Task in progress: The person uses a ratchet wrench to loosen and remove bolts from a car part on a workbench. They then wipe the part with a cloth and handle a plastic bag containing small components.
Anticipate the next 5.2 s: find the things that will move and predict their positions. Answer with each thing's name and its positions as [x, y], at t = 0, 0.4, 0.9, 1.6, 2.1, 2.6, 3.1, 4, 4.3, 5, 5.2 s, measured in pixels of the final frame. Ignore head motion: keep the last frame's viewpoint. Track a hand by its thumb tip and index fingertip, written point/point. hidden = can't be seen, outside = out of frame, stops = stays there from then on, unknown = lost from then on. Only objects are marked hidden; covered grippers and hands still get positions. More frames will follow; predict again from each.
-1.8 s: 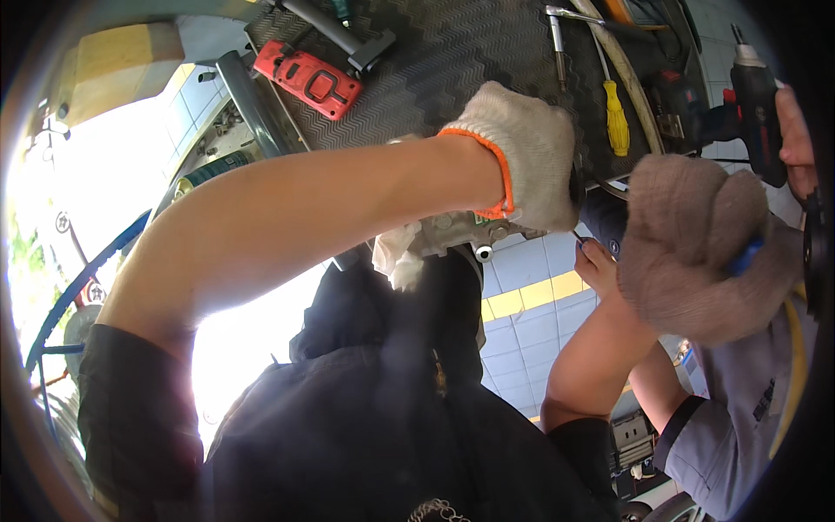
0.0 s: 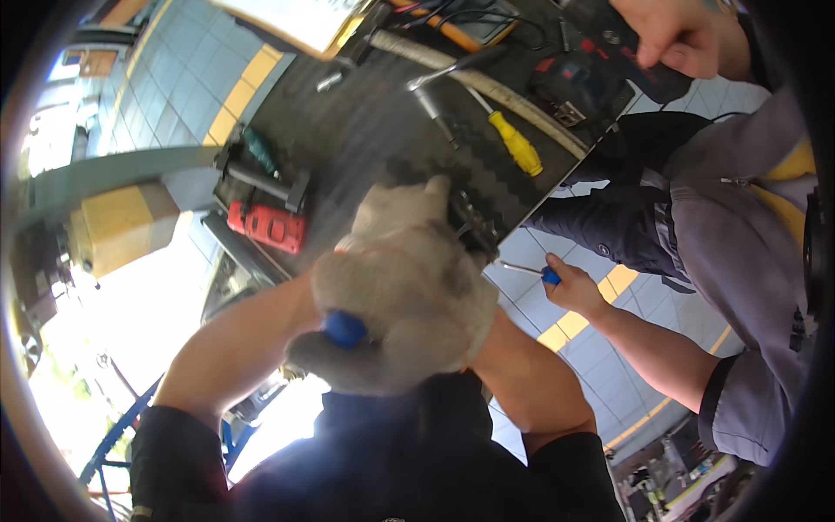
metal AC compressor with black pulley: [459, 232] [447, 238] [443, 238] [459, 229] [445, 233] stops
blue-handled pry tool: [344, 328] [304, 333] [307, 340] [407, 299] [329, 347] [303, 342] [309, 332] [315, 356] [312, 330] [342, 282] [312, 313]
left hand: [472, 248]/[449, 211] [457, 241]/[437, 183] [451, 250]/[430, 189] [449, 249]/[434, 185] [444, 251]/[430, 186] [441, 249]/[427, 186] [443, 253]/[427, 185] [441, 248]/[428, 189] [441, 247]/[427, 193] [445, 248]/[427, 203] [448, 250]/[428, 207]
right hand: [327, 335]/[358, 296] [288, 337]/[331, 297] [291, 346]/[327, 303] [363, 336]/[400, 297] [319, 321]/[365, 299] [292, 338]/[339, 317] [310, 332]/[362, 316] [302, 344]/[346, 304] [302, 335]/[352, 296] [316, 312]/[353, 283] [305, 336]/[354, 302]

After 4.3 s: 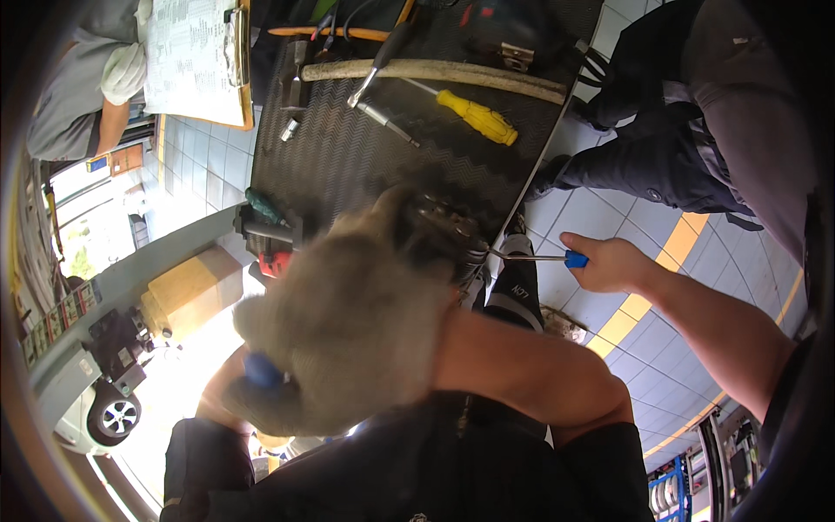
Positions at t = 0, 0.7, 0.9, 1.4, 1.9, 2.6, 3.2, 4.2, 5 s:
metal AC compressor with black pulley: [433, 235] [440, 227] [438, 232] [435, 237] [434, 238] [394, 321] [427, 304] stops
blue-handled pry tool: [262, 371] [263, 334] [262, 357] [268, 374] [268, 369] [318, 319] [326, 264] [290, 181] [361, 100]
left hand: [435, 253]/[414, 199] [440, 253]/[418, 209] [443, 254]/[419, 213] [448, 258]/[422, 223] [450, 258]/[423, 231] [444, 283]/[428, 240] [464, 248]/[448, 231] [461, 250]/[439, 248] [461, 258]/[446, 253]
right hand: [247, 376]/[306, 335] [225, 364]/[293, 328] [249, 377]/[310, 340] [252, 375]/[309, 347] [256, 385]/[315, 347] [259, 268]/[353, 280] [253, 243]/[343, 258] [226, 179]/[363, 207] [297, 47]/[388, 126]

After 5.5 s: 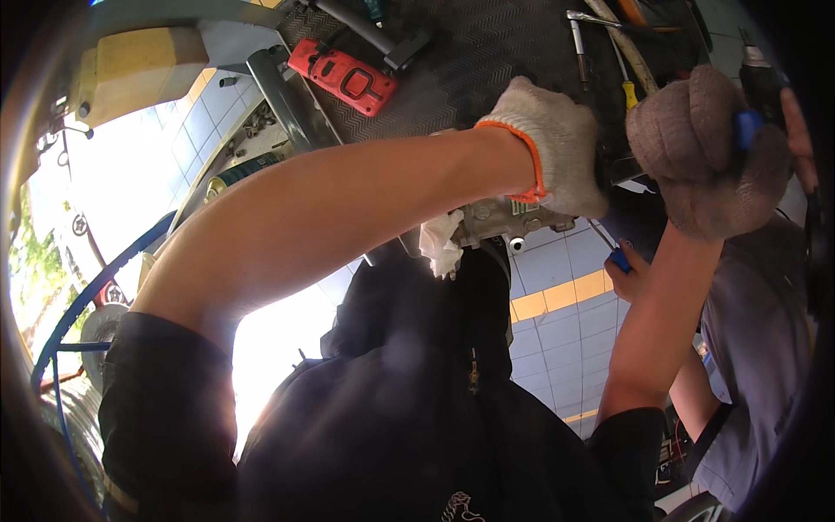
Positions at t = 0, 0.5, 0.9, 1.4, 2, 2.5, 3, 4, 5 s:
metal AC compressor with black pulley: [502, 211] [507, 211] [508, 212] [521, 210] [499, 208] [512, 195] [517, 189] [515, 176] [498, 176]
blue-handled pry tool: [744, 130] [730, 122] [737, 107] [722, 91] [708, 288] [584, 293] [534, 278] [513, 277] [551, 239]
left hand: [590, 202]/[556, 173] [590, 198]/[553, 176] [594, 197]/[559, 168] [597, 203]/[572, 173] [577, 194]/[543, 129] [570, 199]/[550, 125] [562, 203]/[546, 119] [521, 181]/[546, 112] [549, 172]/[517, 127]
right hand: [782, 144]/[722, 173] [759, 97]/[717, 141] [752, 96]/[712, 128] unknown

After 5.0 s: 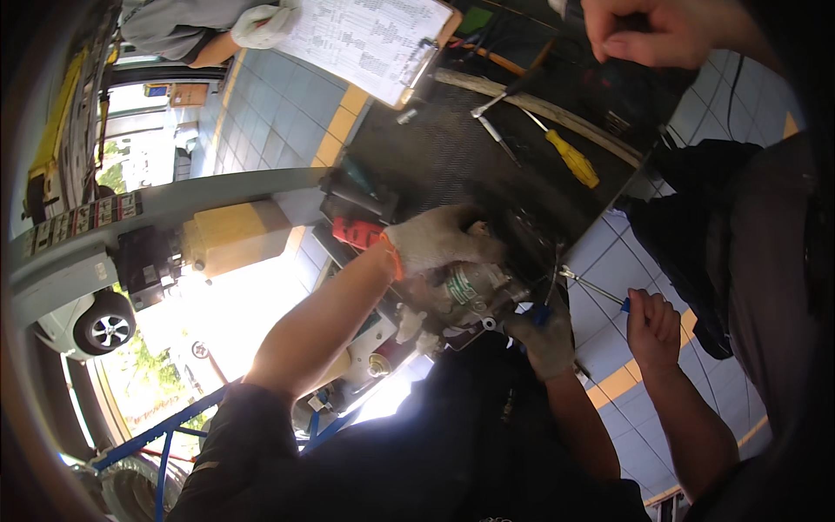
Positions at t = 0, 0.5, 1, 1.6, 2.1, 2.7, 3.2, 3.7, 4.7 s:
metal AC compressor with black pulley: [476, 274] [479, 280] [489, 246] [498, 271] [479, 254] [475, 251] [460, 261] [468, 260] [469, 269]
blue-handled pry tool: [543, 305] [541, 299] [551, 293] [567, 298] [551, 289] [556, 282] [540, 248] [557, 261] [546, 290]
left hand: [502, 257]/[492, 226] [492, 283]/[484, 220] [477, 309]/[462, 171] [479, 323]/[456, 203] [467, 328]/[424, 196] [469, 318]/[417, 211] [466, 317]/[407, 230] [462, 302]/[411, 232] [453, 294]/[425, 227]
right hand: [505, 316]/[515, 283] [478, 309]/[512, 266] [470, 306]/[526, 222] [507, 300]/[546, 238] [492, 298]/[533, 231] [508, 308]/[549, 213] [515, 301]/[526, 185] [523, 310]/[540, 203] [503, 333]/[536, 239]

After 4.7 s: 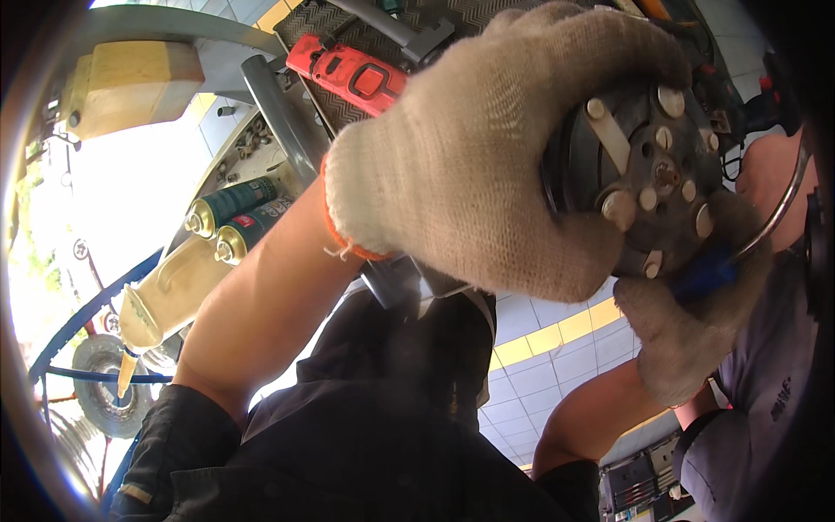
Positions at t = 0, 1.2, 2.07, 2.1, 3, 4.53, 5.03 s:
metal AC compressor with black pulley: [633, 180] [630, 194] [633, 197] [634, 199] [631, 202] [638, 195] [644, 198]
blue-handled pry tool: [738, 256] [771, 378] [784, 326] [788, 315] hidden [804, 237] hidden
left hand: [588, 211]/[669, 79] [613, 266]/[682, 129] [619, 261]/[677, 120] [619, 260]/[676, 123] [626, 265]/[689, 126] [635, 247]/[676, 115] [638, 250]/[681, 104]

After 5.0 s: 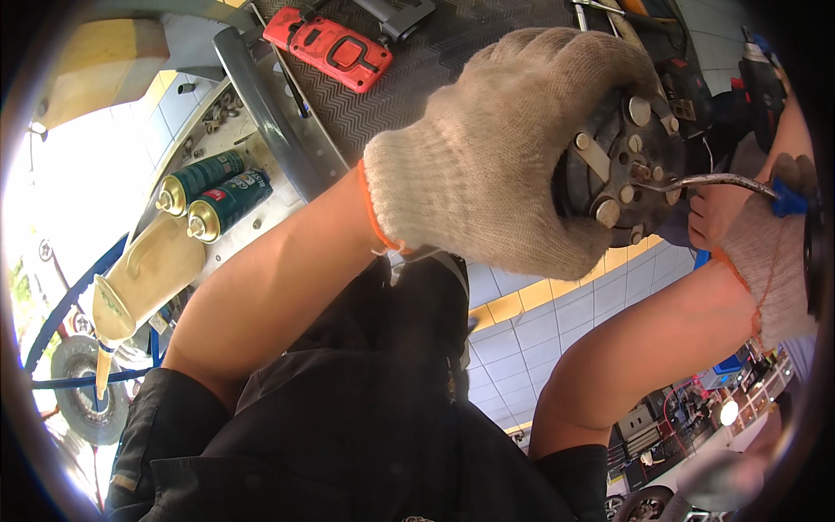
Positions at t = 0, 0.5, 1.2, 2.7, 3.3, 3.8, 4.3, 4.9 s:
metal AC compressor with black pulley: [611, 167] [610, 166] [584, 145] stops
blue-handled pry tool: hidden hidden [702, 318] [621, 321] [615, 321] [624, 288] [601, 257] [589, 274]
left hand: [604, 212]/[649, 90] [590, 196]/[641, 81] [518, 151]/[575, 36] [458, 100]/[446, 5] [391, 156]/[355, 57] [403, 219]/[360, 128] [327, 225]/[287, 155] [325, 220]/[295, 134]

